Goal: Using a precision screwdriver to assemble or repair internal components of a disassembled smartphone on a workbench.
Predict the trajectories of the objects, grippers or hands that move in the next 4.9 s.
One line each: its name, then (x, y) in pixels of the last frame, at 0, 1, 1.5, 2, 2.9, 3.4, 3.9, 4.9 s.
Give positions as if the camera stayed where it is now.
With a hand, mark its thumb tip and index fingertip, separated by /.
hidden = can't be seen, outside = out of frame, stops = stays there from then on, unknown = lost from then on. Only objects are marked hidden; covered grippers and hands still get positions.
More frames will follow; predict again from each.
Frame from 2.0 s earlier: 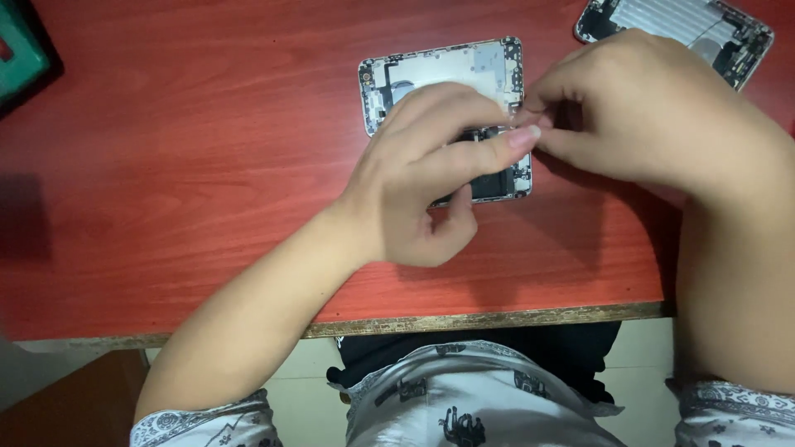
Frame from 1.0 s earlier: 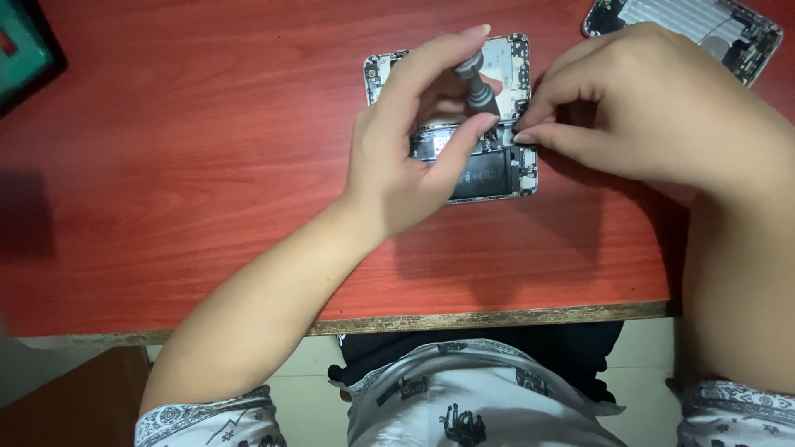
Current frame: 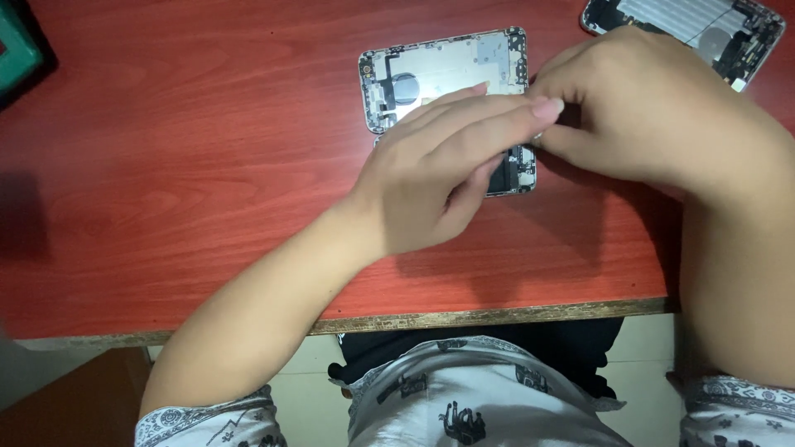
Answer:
grey precision screwdriver: (490, 99) (499, 106) (494, 100) (500, 110) (491, 107) (497, 111) (499, 112) hidden
left hand: (473, 144)/(538, 116) (497, 130)/(510, 59) (495, 126)/(508, 57) (493, 123)/(514, 67) (489, 124)/(500, 65) (495, 128)/(504, 71) (497, 130)/(514, 76) (457, 159)/(546, 134)
right hand: (545, 120)/(554, 140) (529, 124)/(523, 128) (528, 124)/(522, 129) (534, 113)/(526, 115) (515, 121)/(513, 125) (521, 116)/(523, 124) (519, 117)/(536, 127) (536, 117)/(512, 136)

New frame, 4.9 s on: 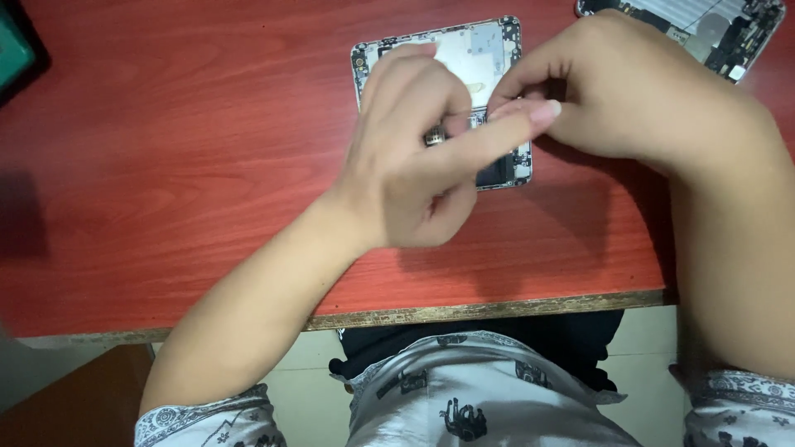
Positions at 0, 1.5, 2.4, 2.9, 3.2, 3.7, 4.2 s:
grey precision screwdriver: hidden (485, 98) (489, 104) (487, 100) (480, 98) (476, 96) (491, 114)
left hand: (449, 152)/(536, 125) (487, 119)/(489, 58) (489, 120)/(502, 65) (488, 118)/(494, 60) (482, 116)/(489, 58) (479, 117)/(486, 63) (483, 116)/(510, 74)
right hand: (530, 109)/(505, 128) (510, 109)/(511, 118) (514, 107)/(522, 121) (511, 109)/(517, 120) (508, 112)/(508, 115) (509, 112)/(504, 116) (513, 114)/(542, 121)

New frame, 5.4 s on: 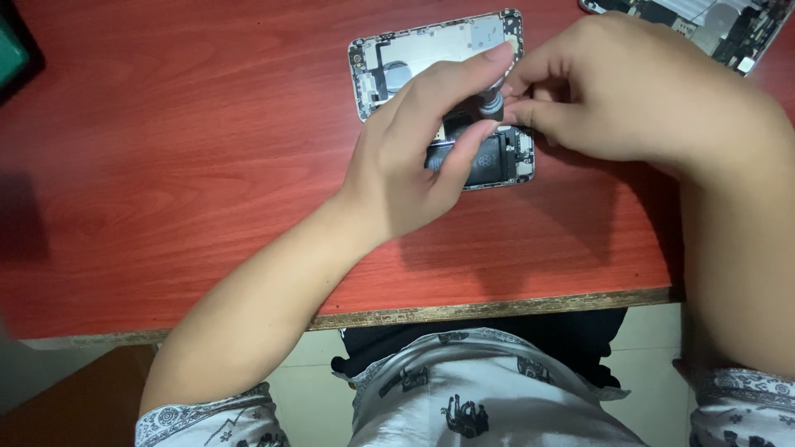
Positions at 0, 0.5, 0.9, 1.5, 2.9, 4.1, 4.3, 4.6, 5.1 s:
left hand: (491, 121)/(496, 59) (492, 123)/(510, 72) (462, 155)/(544, 126) (496, 129)/(517, 79) (485, 114)/(490, 44) stops
right hand: (513, 112)/(526, 126) (522, 111)/(558, 131) (538, 115)/(522, 130) (527, 105)/(553, 124) (513, 114)/(515, 121) (509, 118)/(519, 124) (515, 113)/(514, 124) (515, 117)/(523, 129) (508, 117)/(516, 124)

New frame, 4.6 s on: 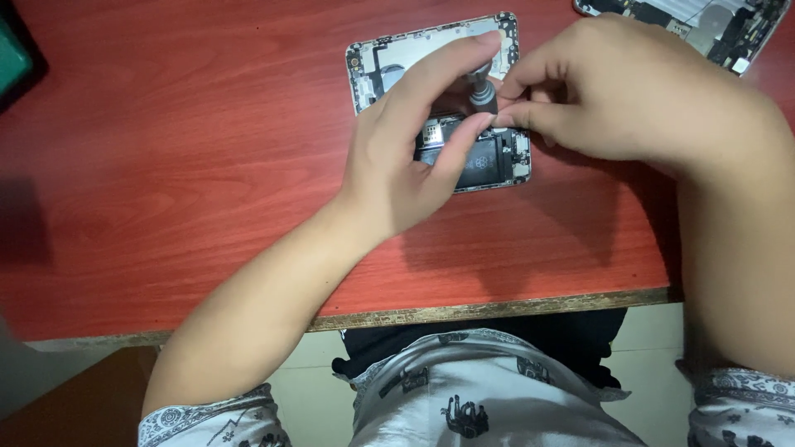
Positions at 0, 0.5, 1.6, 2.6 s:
left hand: (484, 116)/(487, 51) (483, 116)/(486, 50) (473, 108)/(478, 42) (484, 110)/(504, 56)

